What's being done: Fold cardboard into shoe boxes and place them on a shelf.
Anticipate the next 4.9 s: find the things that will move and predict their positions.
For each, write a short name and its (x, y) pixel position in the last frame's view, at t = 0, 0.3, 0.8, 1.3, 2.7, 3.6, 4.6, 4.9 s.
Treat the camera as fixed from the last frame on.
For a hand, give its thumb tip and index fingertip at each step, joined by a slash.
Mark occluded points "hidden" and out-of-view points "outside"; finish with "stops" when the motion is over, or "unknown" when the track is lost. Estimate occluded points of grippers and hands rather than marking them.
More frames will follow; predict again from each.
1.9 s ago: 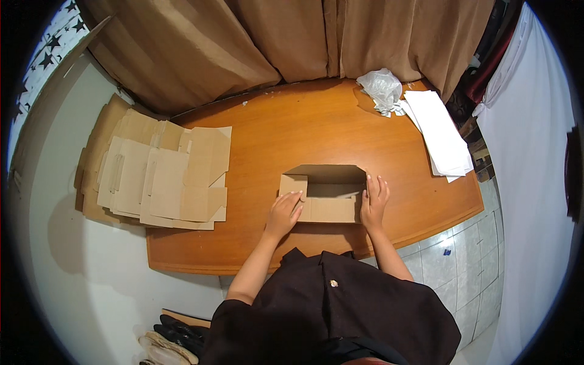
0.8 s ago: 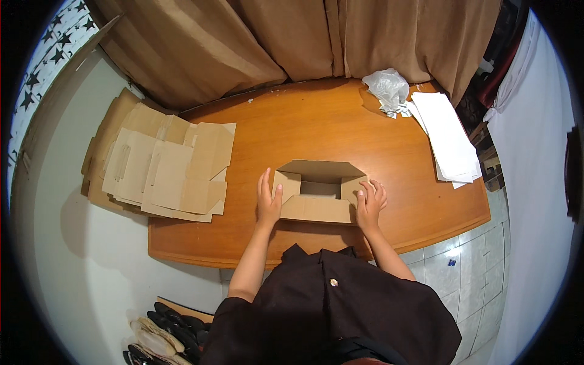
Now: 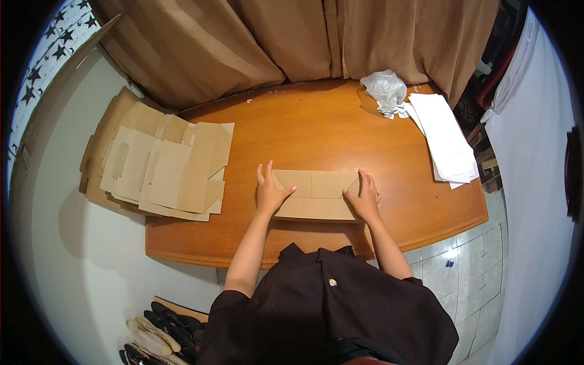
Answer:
brown cardboard shoe box: (317, 194) (318, 195) (313, 149) (319, 186) (337, 168) (352, 168) stops
left hand: (295, 188)/(274, 165) (288, 181)/(266, 170) (241, 158)/(250, 150) (275, 205)/(273, 190) (309, 203)/(303, 184) (381, 184)/(382, 175) (421, 181)/(420, 167) (424, 166)/(424, 148)
right hand: (347, 191)/(360, 172) (352, 187)/(369, 171) (391, 149)/(378, 147) (364, 196)/(363, 183) (383, 192)/(385, 175) (430, 181)/(428, 176) (452, 170)/(453, 161) (441, 168)/(442, 172)

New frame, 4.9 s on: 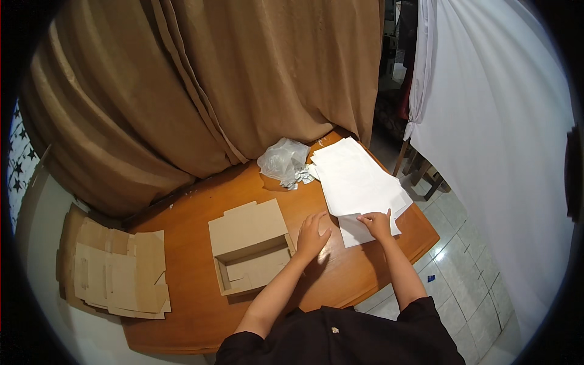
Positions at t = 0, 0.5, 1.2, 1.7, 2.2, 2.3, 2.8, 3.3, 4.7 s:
white paper sheet: (355, 179) (357, 177) (358, 206) (323, 221) (196, 212) (197, 225) (256, 254) (254, 257) (256, 262)
left hand: (330, 231)/(325, 214) (319, 239)/(315, 222) (339, 234)/(331, 209) (276, 214)/(274, 211) (143, 219)/(149, 219) (146, 214)/(151, 215) (223, 224)/(221, 226) (262, 259)/(267, 245) (252, 278)/(250, 276)
right hand: (359, 219)/(363, 221) (375, 201)/(383, 213) (372, 195)/(377, 197) (371, 228)/(397, 165) (285, 262)/(287, 264) (283, 266)/(284, 271) (297, 275)/(304, 280) (300, 270)/(306, 268) (315, 239)/(316, 233)

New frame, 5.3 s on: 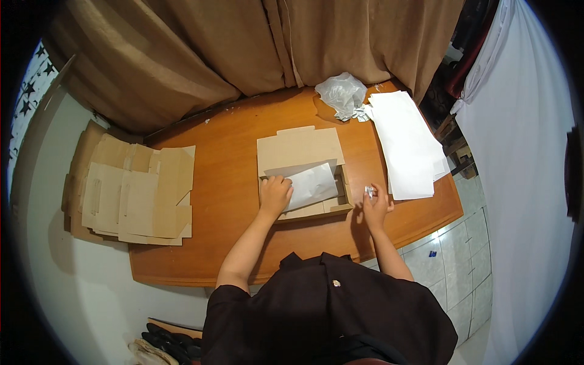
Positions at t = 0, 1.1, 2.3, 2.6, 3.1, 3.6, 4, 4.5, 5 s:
brown cardboard shoe box: (304, 180) (304, 180) (304, 180) (304, 180) (303, 179) (304, 193) (308, 195) (307, 195) (282, 197)
white paper sheet: (307, 185) (303, 190) (305, 198) (302, 195) (302, 195) (302, 195) hidden hidden hidden
small silica gel packet: (370, 192) (328, 175) (307, 189) (308, 188) (308, 188) hidden hidden hidden hidden
left hand: (293, 191)/(290, 182) (303, 213)/(302, 207) (303, 192)/(307, 174) (283, 196)/(275, 179) (267, 212)/(248, 201) (268, 188)/(239, 175) (290, 216)/(261, 196) (287, 222)/(272, 203) (252, 214)/(244, 207)
right hand: (366, 195)/(371, 187) (331, 175)/(327, 171) (314, 190)/(316, 188) (312, 176)/(314, 161) (345, 136)/(349, 134) (336, 180)/(357, 155) (333, 212)/(355, 178) (343, 206)/(349, 186) (326, 218)/(323, 207)

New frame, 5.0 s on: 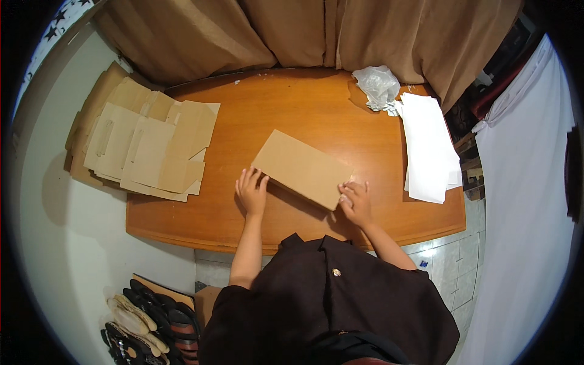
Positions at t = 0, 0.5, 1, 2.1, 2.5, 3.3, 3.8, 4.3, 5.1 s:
brown cardboard shoe box: (303, 170) (284, 174) (271, 190) outside outside hidden hidden hidden hidden
left hand: (268, 181)/(262, 173) (277, 189)/(257, 178) (264, 204)/(255, 198) outside outside unknown
right hand: (342, 199)/(342, 187) (321, 187)/(323, 176) (305, 210)/(306, 193) outside/(240, 344) outside unknown

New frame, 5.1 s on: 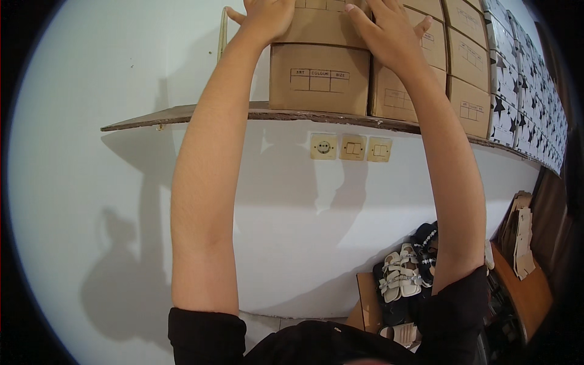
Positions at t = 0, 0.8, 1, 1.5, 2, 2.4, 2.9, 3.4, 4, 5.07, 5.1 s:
left hand: outside (267, 248)/(261, 208) (251, 320)/(259, 310) (365, 331)/(369, 321) (456, 350)/(462, 339) (501, 323)/(506, 318) (506, 308)/(508, 303) (510, 296)/(514, 287) (511, 290)/(510, 286) (538, 266)/(536, 271) (539, 263)/(537, 269)
right hand: (354, 8)/outside (412, 202)/(420, 160) (444, 292)/(456, 275) outside unknown

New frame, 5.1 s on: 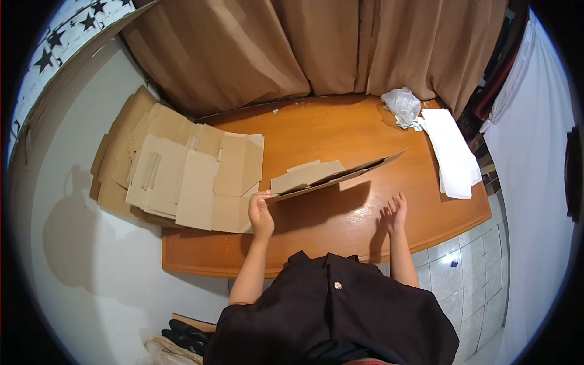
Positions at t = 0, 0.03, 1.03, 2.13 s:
flat cardboard box blank: (328, 177) (329, 177) (316, 204) (322, 200)
left hand: (262, 198)/(270, 199) (259, 197)/(267, 198) (268, 211)/(261, 212) (292, 235)/(296, 223)
right hand: (392, 197)/(404, 192) (398, 196)/(404, 191) (387, 207)/(384, 198) (392, 206)/(384, 202)

